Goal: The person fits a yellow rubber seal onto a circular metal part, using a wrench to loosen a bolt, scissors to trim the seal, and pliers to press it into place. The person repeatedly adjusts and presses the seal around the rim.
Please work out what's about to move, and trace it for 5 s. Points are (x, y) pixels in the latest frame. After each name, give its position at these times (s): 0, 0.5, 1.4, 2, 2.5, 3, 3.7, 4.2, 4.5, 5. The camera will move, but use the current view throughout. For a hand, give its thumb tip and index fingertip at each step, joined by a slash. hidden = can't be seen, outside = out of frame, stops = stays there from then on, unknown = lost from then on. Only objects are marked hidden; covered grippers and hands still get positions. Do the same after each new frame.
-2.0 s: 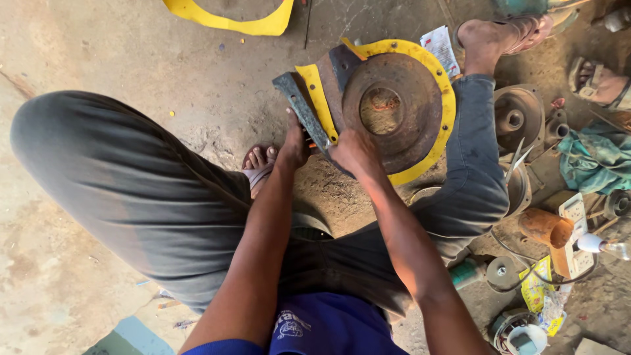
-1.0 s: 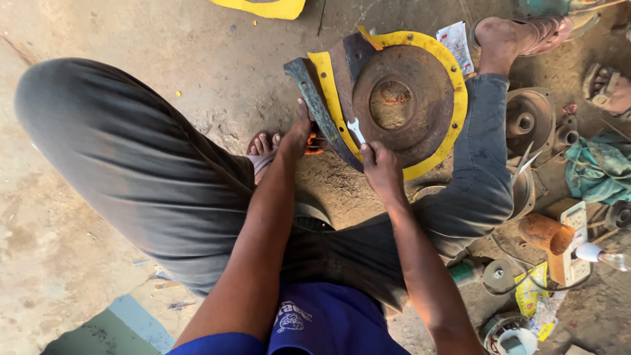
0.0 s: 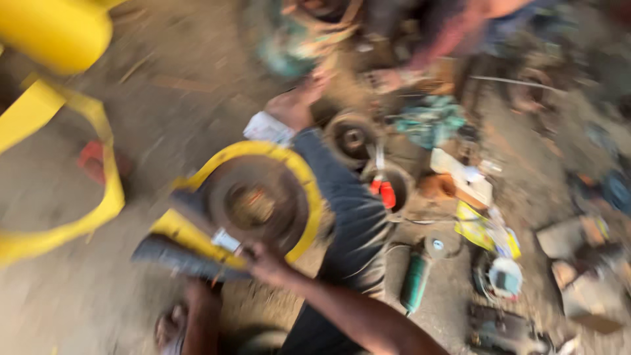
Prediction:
small silver wrench: (235, 247) (236, 254) (235, 246) (225, 262) (233, 246) hidden hidden hidden hidden hidden
red-handled scissors: (382, 180) (382, 180) (382, 180) (382, 180) (382, 180) (382, 180) (382, 180) (387, 170) (387, 174) (392, 171)
left hand: (186, 264)/(204, 254) (181, 273)/(190, 257) (175, 276)/(190, 260) (154, 287)/(191, 264) (160, 278)/(185, 260) (143, 293)/(172, 267) (136, 292)/(176, 266) (166, 303)/(187, 289) (168, 321)/(193, 294) (150, 314)/(174, 296)
right hand: (240, 253)/(242, 256) (242, 261)/(246, 262) (238, 250)/(232, 247) (234, 270)/(241, 267) (246, 256)/(249, 250) (396, 309)/(390, 304) (359, 210)/(371, 205) (368, 185)/(380, 185) (357, 196)/(359, 198) (371, 184)/(373, 181)

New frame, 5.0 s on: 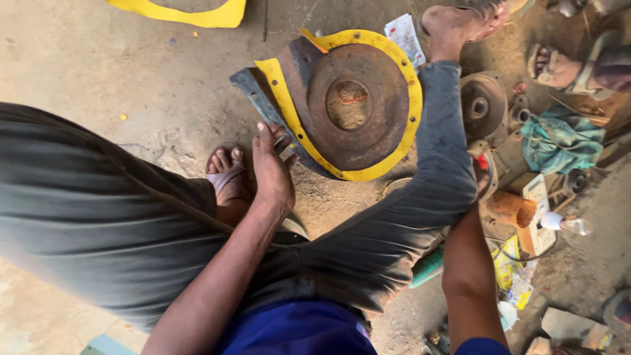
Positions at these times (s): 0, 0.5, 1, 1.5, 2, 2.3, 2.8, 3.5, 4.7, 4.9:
red-handled scissors: (481, 161) (367, 153) (325, 173) (330, 139) (345, 139) (340, 141) (335, 136) (359, 117) (341, 176) (338, 182)
left hand: (259, 126)/(276, 127) (253, 106)/(260, 114) (252, 106)/(258, 117) (247, 107)/(260, 121) (256, 106)/(265, 116) (256, 105)/(264, 116) (257, 105)/(266, 117) (232, 96)/(251, 105) (241, 86)/(254, 90) (243, 84)/(258, 92)
right hand: (474, 157)/(475, 155) (382, 175)/(384, 156) (327, 184)/(331, 174) (327, 133)/(341, 134) (355, 132)/(358, 138) (343, 144)/(345, 145) (337, 136)/(343, 136) (377, 100)/(378, 101) (348, 181)/(346, 185) (342, 186)/(342, 187)

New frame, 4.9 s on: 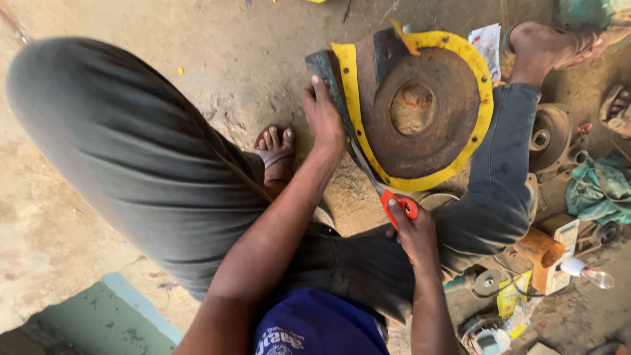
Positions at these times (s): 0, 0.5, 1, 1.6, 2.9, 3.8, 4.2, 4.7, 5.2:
yellow rubber seal with bolt holes: (473, 144) (473, 144) (473, 144) (473, 144) (473, 144) (473, 144) (475, 176) (478, 179) (483, 180)
red-handled scissors: (384, 194) (387, 197) (398, 183) (365, 170) (309, 138) hidden hidden hidden hidden
left hand: (315, 79)/(324, 87) (294, 48)/(308, 49) (283, 46)/(291, 40) (281, 34)/(296, 27) (199, 15)/outside (351, 36)/(340, 28) (337, 43)/(328, 37) (330, 42)/(329, 40) (307, 49)/(308, 43)
right hand: (390, 202)/(386, 201) (406, 203)/(399, 207) (420, 193)/(403, 195) (388, 178)/(380, 184) (305, 152)/(313, 143) (391, 258)/(396, 259) (506, 269)/(509, 258) (355, 181)/(365, 156) (350, 173)/(362, 154)

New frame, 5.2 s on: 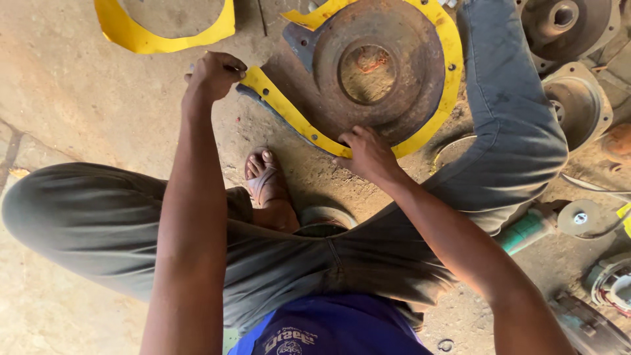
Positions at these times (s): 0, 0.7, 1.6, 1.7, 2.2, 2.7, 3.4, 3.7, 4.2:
left hand: (244, 74)/(244, 68) (239, 77)/(241, 71) (248, 78)/(240, 74) (248, 79)/(241, 75) (247, 75)/(238, 72) (247, 76)/(240, 74) (282, 115)/(251, 80) (267, 108)/(249, 78) (270, 117)/(254, 82)
right hand: (336, 162)/(342, 138) (321, 159)/(332, 138) (320, 154)/(326, 134) (320, 156)/(326, 136) (316, 154)/(324, 134) (316, 153)/(324, 134) (315, 155)/(324, 133) (356, 146)/(364, 133) (362, 168)/(364, 150)

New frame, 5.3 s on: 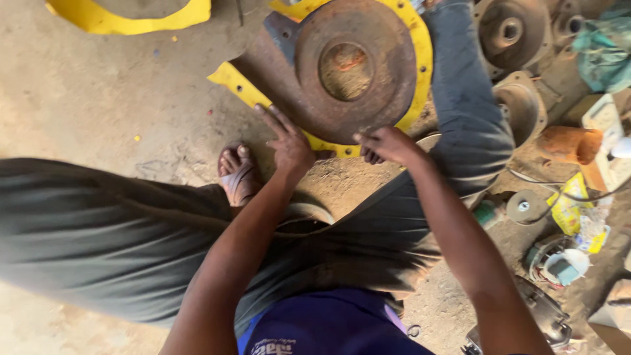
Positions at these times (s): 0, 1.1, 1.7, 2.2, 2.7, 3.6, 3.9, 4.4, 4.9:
yellow rubber seal with bolt holes: (416, 108) (413, 112) (412, 111) (413, 109) (353, 149) (403, 121) (405, 118) (399, 126) (405, 121)
red-handled scissors: hidden hidden hidden hidden (433, 211) (465, 57) (420, 49) (413, 48) (417, 66)
left hand: (332, 154)/(268, 106) (331, 156)/(267, 107) (332, 155)/(267, 107) (332, 152)/(265, 104) (313, 160)/(255, 108) (326, 158)/(260, 108) stops
right hand: (354, 132)/(364, 154) (402, 25)/(415, 3) (407, 23)/(414, 5) (462, 17)/outside (466, 197)/(472, 197) (448, 74)/(463, 57) (402, 63)/(418, 47) (384, 61)/(411, 48) (416, 54)/(415, 60)

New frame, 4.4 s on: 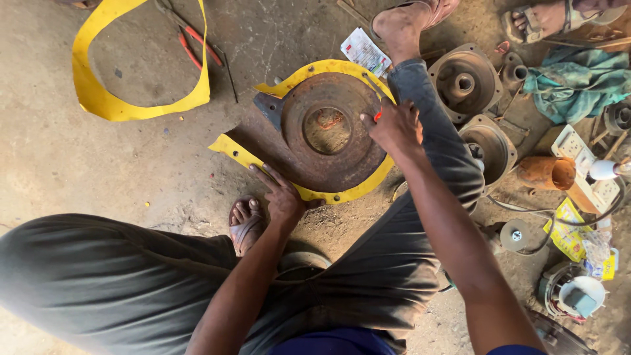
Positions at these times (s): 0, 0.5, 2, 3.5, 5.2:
yellow rubber seal with bolt holes: (385, 168) (390, 163) (389, 159) (392, 147) (390, 150)
red-handled scissors: (383, 105) (390, 118) (394, 110) (338, 68) hidden
left hand: (324, 203)/(260, 165) (324, 204)/(261, 167) (322, 203)/(263, 165) (319, 198)/(264, 163) (324, 203)/(275, 163)
right hand: (362, 117)/(384, 104) (388, 108)/(390, 112) (426, 92)/(396, 111) (337, 86)/(343, 68) (425, 119)/(439, 104)

